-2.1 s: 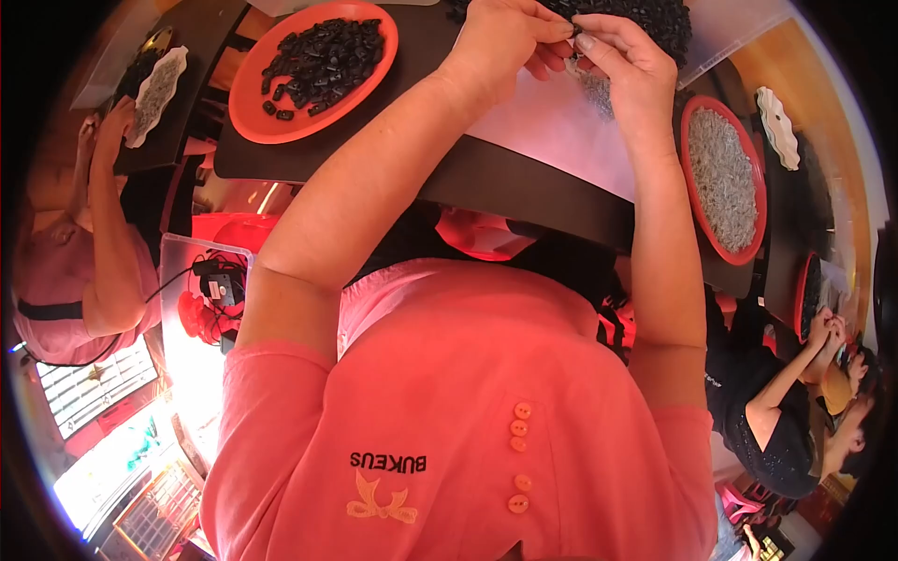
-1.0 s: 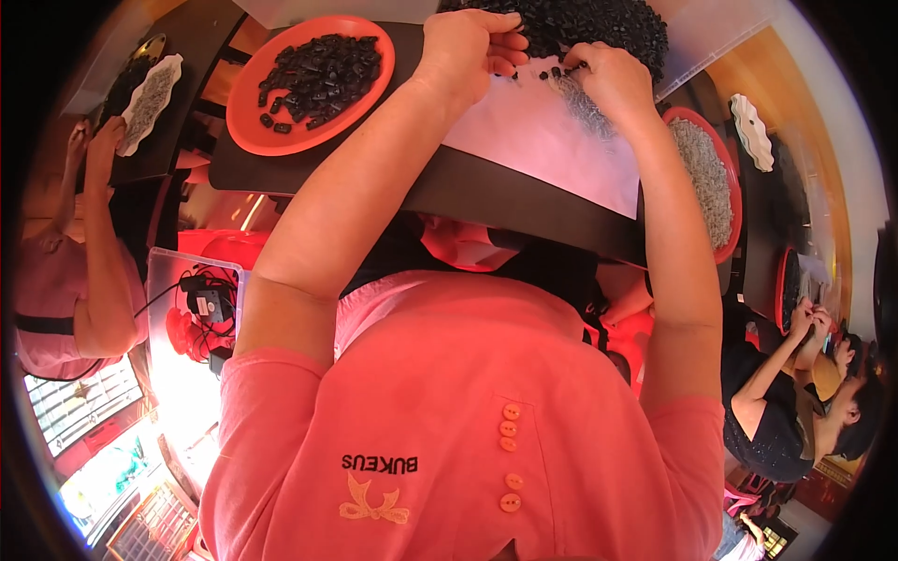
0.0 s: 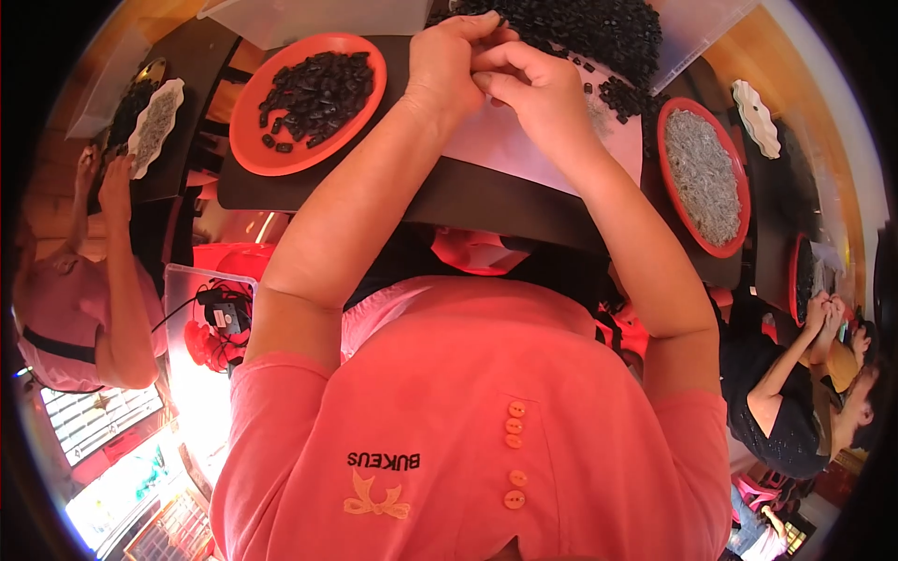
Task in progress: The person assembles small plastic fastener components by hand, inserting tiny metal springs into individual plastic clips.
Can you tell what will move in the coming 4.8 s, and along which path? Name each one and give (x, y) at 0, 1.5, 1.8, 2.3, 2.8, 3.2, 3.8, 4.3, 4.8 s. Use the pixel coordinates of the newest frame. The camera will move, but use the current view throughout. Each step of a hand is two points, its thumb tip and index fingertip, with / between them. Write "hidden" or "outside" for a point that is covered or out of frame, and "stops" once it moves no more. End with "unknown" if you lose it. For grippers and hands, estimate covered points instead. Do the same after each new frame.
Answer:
left hand: (492, 18)/(498, 26) (534, 42)/(538, 54) (538, 48)/(541, 61) (543, 56)/(541, 68) (541, 50)/(532, 60) (547, 57)/(545, 67) (512, 21)/(513, 32) (416, 62)/(414, 56) (551, 114)/(540, 103)
right hand: (488, 80)/(479, 69) (568, 45)/(566, 34) (555, 42)/(556, 30) (566, 58)/(564, 47) (549, 61)/(546, 41) (557, 65)/(551, 44) (545, 52)/(552, 22) (653, 67)/(654, 60) (619, 75)/(615, 60)

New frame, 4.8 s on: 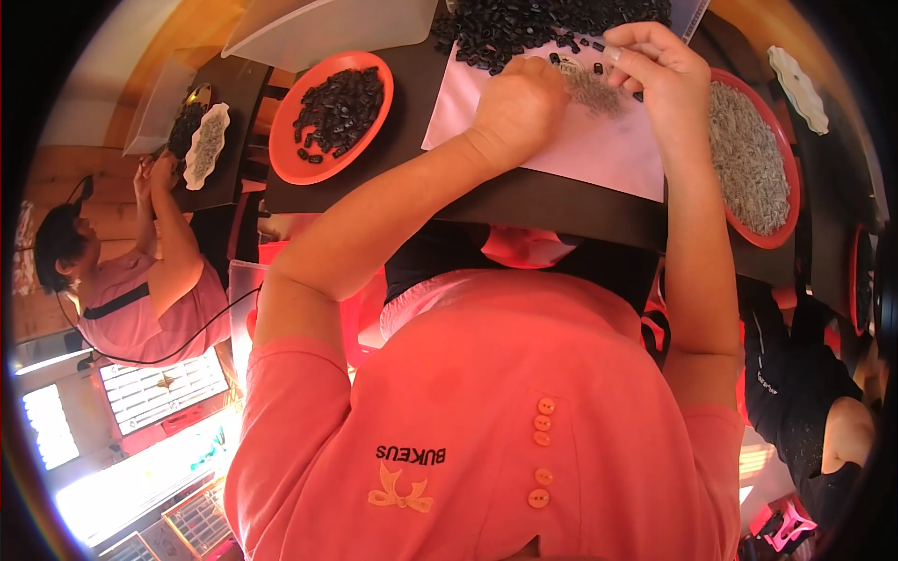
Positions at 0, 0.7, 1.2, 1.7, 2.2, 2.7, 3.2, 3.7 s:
left hand: (564, 99)/(550, 89) (571, 28)/(584, 44) (550, 52)/(561, 51) (547, 53)/(551, 47) (543, 54)/(552, 47) (548, 51)/(547, 46) (569, 47)/(571, 42) (564, 64)/(567, 61)
right hand: (617, 46)/(610, 32) (593, 39)/(591, 32) (618, 35)/(617, 29) (600, 52)/(598, 44) (605, 54)/(601, 46) (604, 53)/(604, 45) (611, 53)/(611, 46) (586, 63)/(579, 53)

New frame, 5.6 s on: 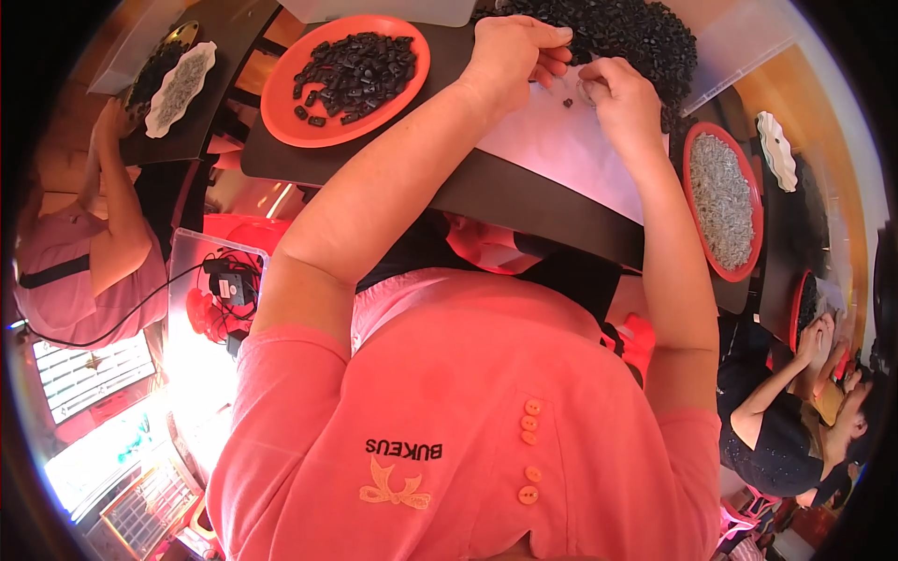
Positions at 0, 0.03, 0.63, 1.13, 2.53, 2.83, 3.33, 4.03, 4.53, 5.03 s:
left hand: (565, 34)/(562, 42) (565, 34)/(561, 42) (565, 37)/(569, 40) (553, 27)/(560, 28) (558, 16)/(566, 25) (554, 21)/(563, 30) (537, 24)/(547, 33) (551, 29)/(558, 34) (556, 37)/(564, 44) (563, 41)/(567, 46)
right hand: (585, 80)/(587, 74) (588, 82)/(590, 75) (571, 103)/(572, 96) (579, 84)/(573, 70) (504, 271)/(512, 269) (493, 263)/(504, 267) (486, 278)/(490, 272) (631, 79)/(624, 71) (611, 82)/(606, 73) (601, 77)/(596, 70)

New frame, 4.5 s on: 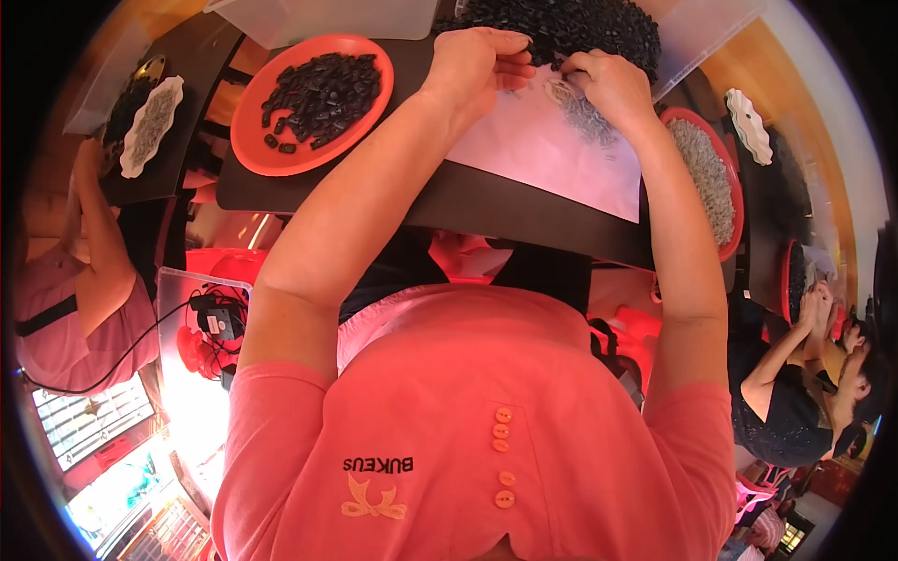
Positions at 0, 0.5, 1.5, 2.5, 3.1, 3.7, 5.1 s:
small black plastic clip: hidden hidden (550, 55) (551, 55) (558, 59) (556, 63) (573, 67)
left hand: (517, 39)/(526, 45) (525, 42)/(529, 46) (538, 53)/(544, 53) (537, 52)/(541, 52) (549, 60)/(551, 60) (549, 61)/(548, 61) (563, 68)/(558, 76)
right hand: (577, 78)/(571, 70) (566, 74)/(561, 68) (566, 71)/(561, 63) (565, 52)/(556, 42) (571, 57)/(563, 46) (567, 62)/(560, 51) (582, 66)/(574, 47)

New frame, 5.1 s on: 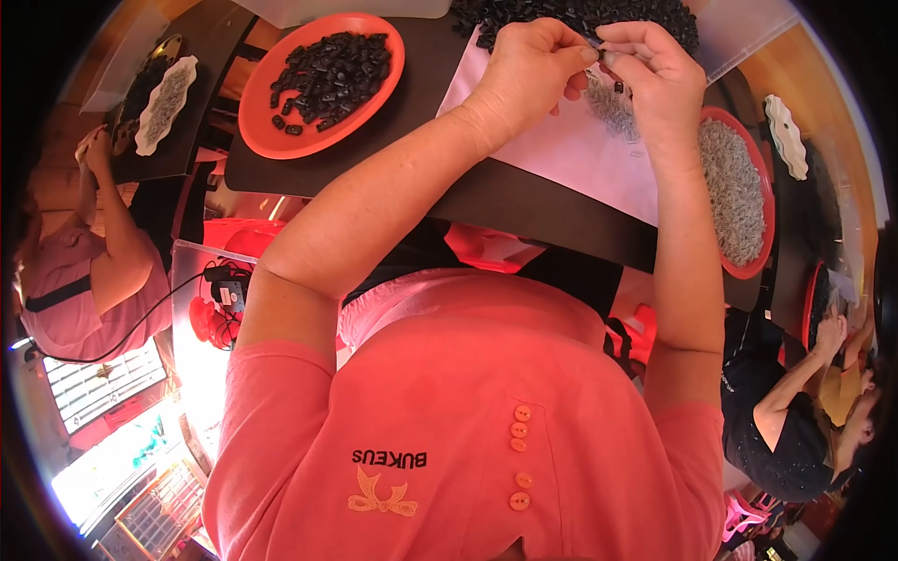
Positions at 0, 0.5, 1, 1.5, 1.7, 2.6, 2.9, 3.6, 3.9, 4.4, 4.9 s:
small black plastic clip: (600, 53) (590, 53) (595, 52) (584, 46) (582, 48) (585, 42) (584, 40) hidden hidden hidden hidden
left hand: (589, 54)/(585, 62) (580, 55)/(573, 60) (590, 60)/(583, 65) (578, 49)/(576, 59) (576, 47)/(577, 58) (573, 39)/(579, 49) (570, 37)/(575, 46) (386, 18)/(390, 14) (452, 31)/(453, 26) (542, 65)/(545, 60) (589, 70)/(589, 69)
right hand: (611, 53)/(603, 31) (605, 52)/(600, 36) (607, 49)/(603, 31) (603, 51)/(591, 31) (597, 57)/(582, 34) (578, 49)/(589, 13) (583, 50)/(590, 31) (665, 36)/(666, 32) (683, 54)/(678, 42) (625, 59)/(619, 51) (605, 62)/(597, 48)

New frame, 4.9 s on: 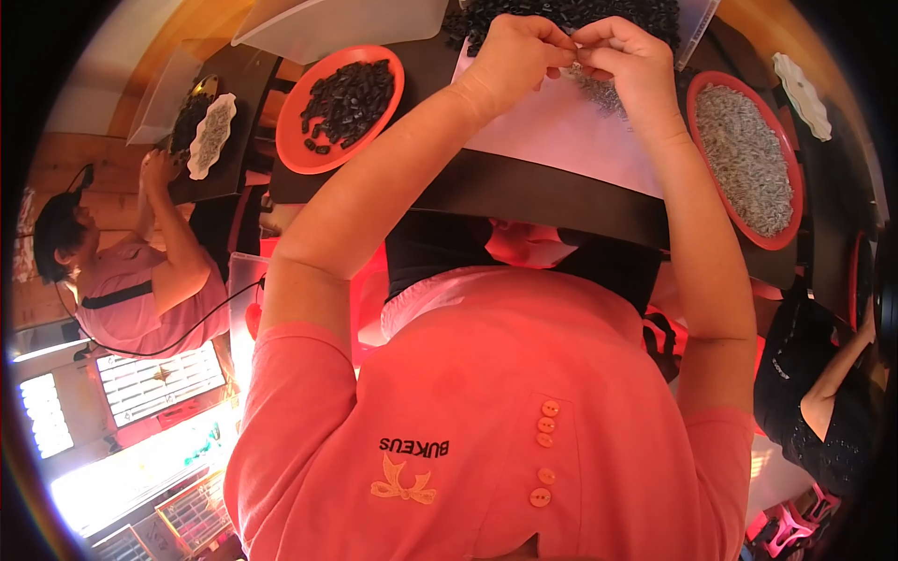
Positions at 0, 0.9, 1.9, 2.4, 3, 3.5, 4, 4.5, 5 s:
small black plastic clip: hidden hidden hidden hidden (549, 66) (563, 51) (560, 57) (536, 32) (527, 24)
left hand: (571, 60)/(572, 59) (596, 70)/(587, 53) (542, 39)/(555, 53) (530, 75)/(525, 60) (535, 70)/(541, 62) (553, 51)/(555, 56) (550, 59)/(555, 59) (525, 35)/(534, 34) (517, 27)/(527, 26)
right hand: (584, 49)/(574, 37) (603, 39)/(598, 26) (569, 43)/(559, 33) (584, 36)/(573, 32) (610, 29)/(599, 25) (580, 46)/(576, 48) (570, 56)/(564, 52) (568, 61)/(563, 56) (578, 38)/(568, 25)

